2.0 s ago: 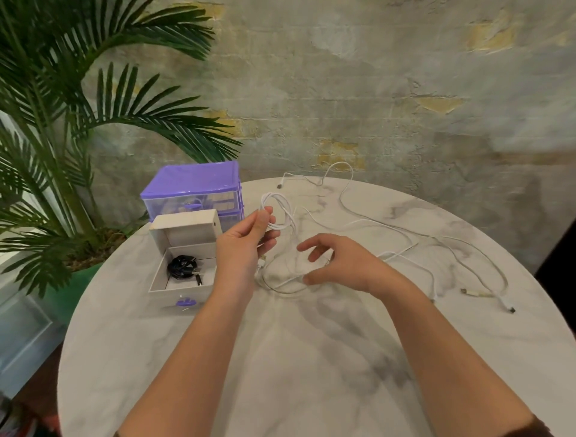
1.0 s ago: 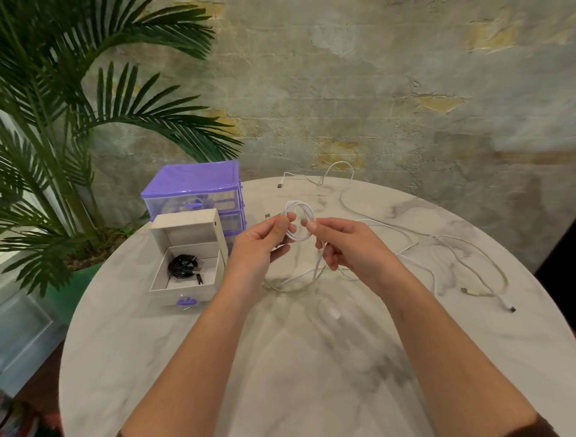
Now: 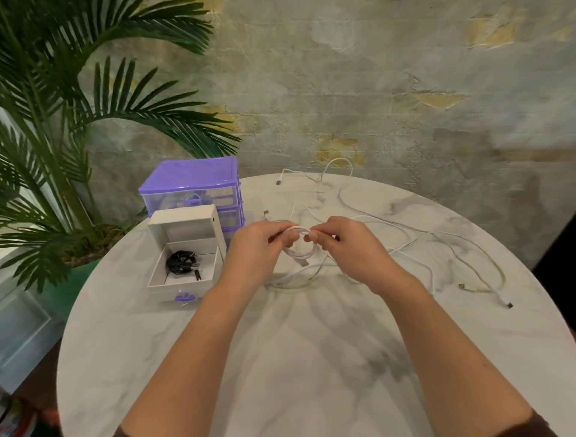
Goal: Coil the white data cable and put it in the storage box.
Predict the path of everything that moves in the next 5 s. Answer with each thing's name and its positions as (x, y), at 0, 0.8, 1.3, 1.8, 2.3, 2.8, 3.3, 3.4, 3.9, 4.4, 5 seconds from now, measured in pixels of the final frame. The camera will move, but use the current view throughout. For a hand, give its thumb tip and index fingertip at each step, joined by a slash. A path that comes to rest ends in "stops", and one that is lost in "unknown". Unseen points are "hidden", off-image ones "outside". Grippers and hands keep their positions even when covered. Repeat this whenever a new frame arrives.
white data cable: (300, 241) (294, 230) (302, 233) (301, 232) (299, 234) (281, 219) (294, 221) (295, 226) (288, 235) (296, 240) (299, 242)
left hand: (297, 230)/(304, 228) (277, 214)/(285, 216) (292, 220)/(297, 218) (291, 219)/(295, 217) (290, 220)/(295, 227) (265, 213)/(273, 213) (277, 217)/(286, 216) (278, 221)/(291, 222) (281, 211)/(283, 234) (294, 211)/(300, 231) (295, 220)/(303, 233)
right hand: (309, 228)/(306, 242) (330, 236)/(318, 239) (337, 215)/(331, 213) (320, 224)/(317, 220) (304, 251)/(310, 218) (339, 255)/(328, 244) (296, 232)/(300, 243) (303, 230)/(306, 242) (313, 233)/(318, 242) (315, 222)/(310, 226) (324, 224)/(314, 216)

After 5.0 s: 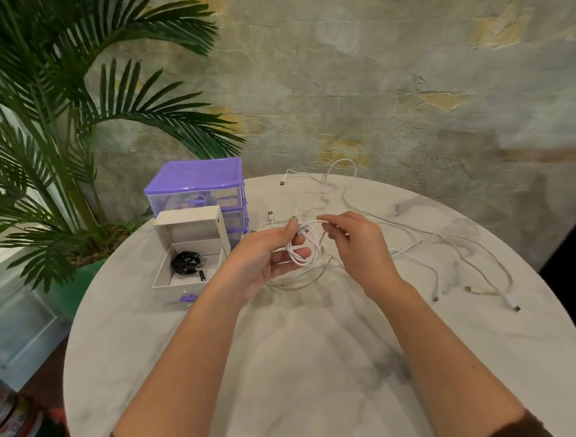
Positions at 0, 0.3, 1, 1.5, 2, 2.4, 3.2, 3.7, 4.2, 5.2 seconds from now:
white data cable: (304, 243) (306, 246) (304, 232) (289, 228) (295, 229) (293, 234) (292, 236) (303, 234) (307, 233) (310, 230)
left hand: (299, 221)/(308, 234) (300, 227)/(309, 234) (290, 218)/(301, 224) (276, 210)/(288, 221) (283, 217)/(290, 219) (281, 222)/(290, 223) (283, 215)/(284, 223) (291, 227)/(296, 223) (295, 226)/(301, 225) (299, 225)/(307, 225)
right hand: (329, 225)/(319, 217) (328, 224)/(324, 213) (296, 246)/(299, 233) (310, 274)/(301, 254) (306, 255)/(307, 255) (316, 272)/(316, 261) (307, 248)/(309, 251) (321, 238)/(325, 243) (313, 231)/(312, 238) (311, 225)/(307, 228)

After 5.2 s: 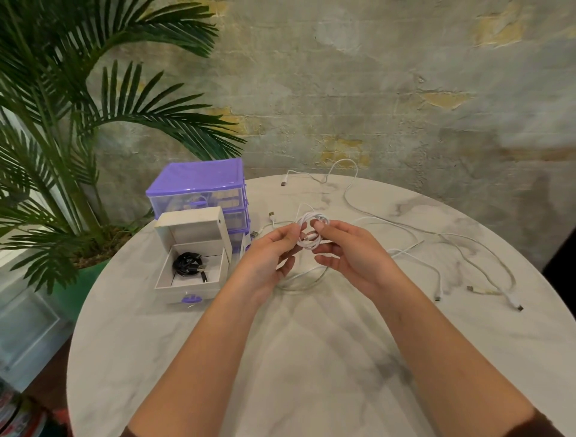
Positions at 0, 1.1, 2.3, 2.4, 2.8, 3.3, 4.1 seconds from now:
white data cable: (311, 231) (304, 232) (303, 245) (304, 247) (301, 246) (306, 232) (216, 257)
left hand: (301, 225)/(309, 226) (293, 230)/(299, 227) (305, 227)/(300, 227) (308, 230)/(299, 231) (295, 227)/(283, 221) (298, 231)/(302, 216) (190, 243)/(197, 241)
right hand: (313, 226)/(308, 229) (311, 237)/(306, 210) (311, 235)/(319, 234) (311, 234)/(317, 235) (309, 242)/(321, 234) (317, 225)/(317, 218) (229, 242)/(225, 236)

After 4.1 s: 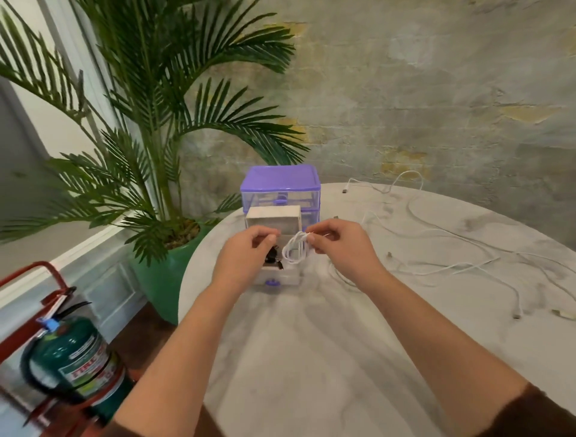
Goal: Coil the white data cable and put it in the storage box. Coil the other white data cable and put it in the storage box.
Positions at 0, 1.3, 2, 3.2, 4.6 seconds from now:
white data cable: (295, 249) (283, 253) (285, 258) stops
white data cable: (423, 271) (423, 271) (423, 271) (408, 248) (413, 240)
left hand: (275, 234)/(282, 233) (255, 253)/(253, 233) (349, 255)/(349, 254) (370, 248)/(372, 262) (349, 217)/(345, 224)
right hand: (308, 237)/(306, 231) (271, 256)/(298, 252) (376, 260)/(374, 265) (392, 249)/(391, 254) (397, 230)/(390, 249)

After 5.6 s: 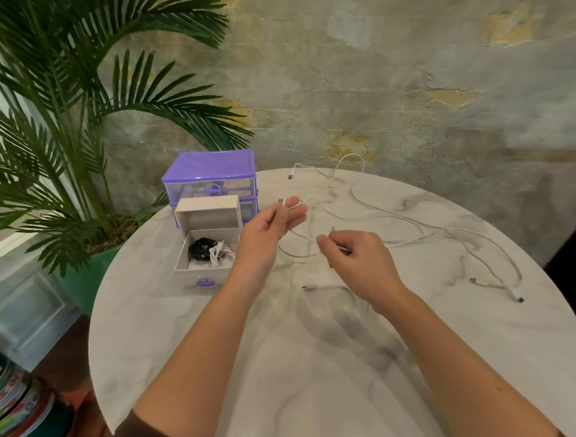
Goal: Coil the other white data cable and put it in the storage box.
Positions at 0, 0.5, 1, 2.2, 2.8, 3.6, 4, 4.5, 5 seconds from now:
white data cable: (311, 240) (311, 223) (294, 217) (306, 234) (300, 237) (304, 235) (304, 235) (316, 232) (312, 231)
left hand: (285, 204)/(300, 201) (298, 225)/(317, 240) (277, 206)/(296, 202) (297, 224)/(300, 241) (290, 218)/(302, 229) (293, 219)/(295, 237) (295, 216)/(297, 236) (305, 234)/(311, 224) (309, 225)/(311, 221)
right hand: (320, 237)/(344, 261) (327, 197)/(319, 214) (319, 223)/(310, 229) (323, 214)/(313, 224) (306, 230)/(295, 226) (307, 233)/(301, 226) (307, 230)/(303, 231) (324, 227)/(323, 230) (318, 226)/(315, 230)

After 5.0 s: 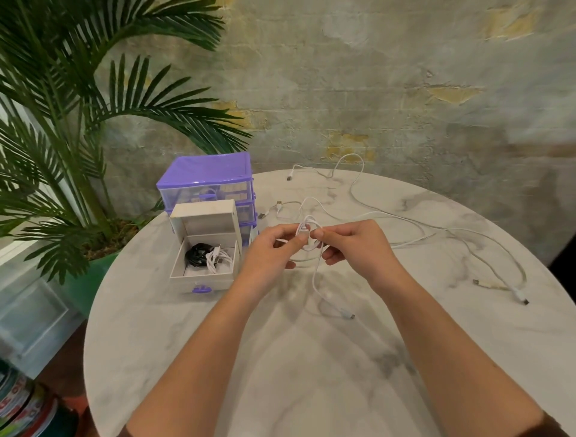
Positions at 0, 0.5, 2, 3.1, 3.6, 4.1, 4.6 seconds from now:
white data cable: (310, 234) (314, 234) (297, 219) (289, 219) (285, 219) (296, 224) (310, 235)
left hand: (305, 229)/(308, 224) (311, 235)/(314, 232) (284, 218)/(293, 218) (278, 214)/(283, 209) (275, 214)/(281, 208) (287, 219)/(295, 215) (308, 235)/(309, 221)
right hand: (315, 230)/(312, 233) (322, 227)/(319, 230) (322, 230)/(317, 230) (311, 261)/(306, 242) (299, 273)/(297, 250) (312, 232)/(306, 228) (325, 222)/(318, 225)

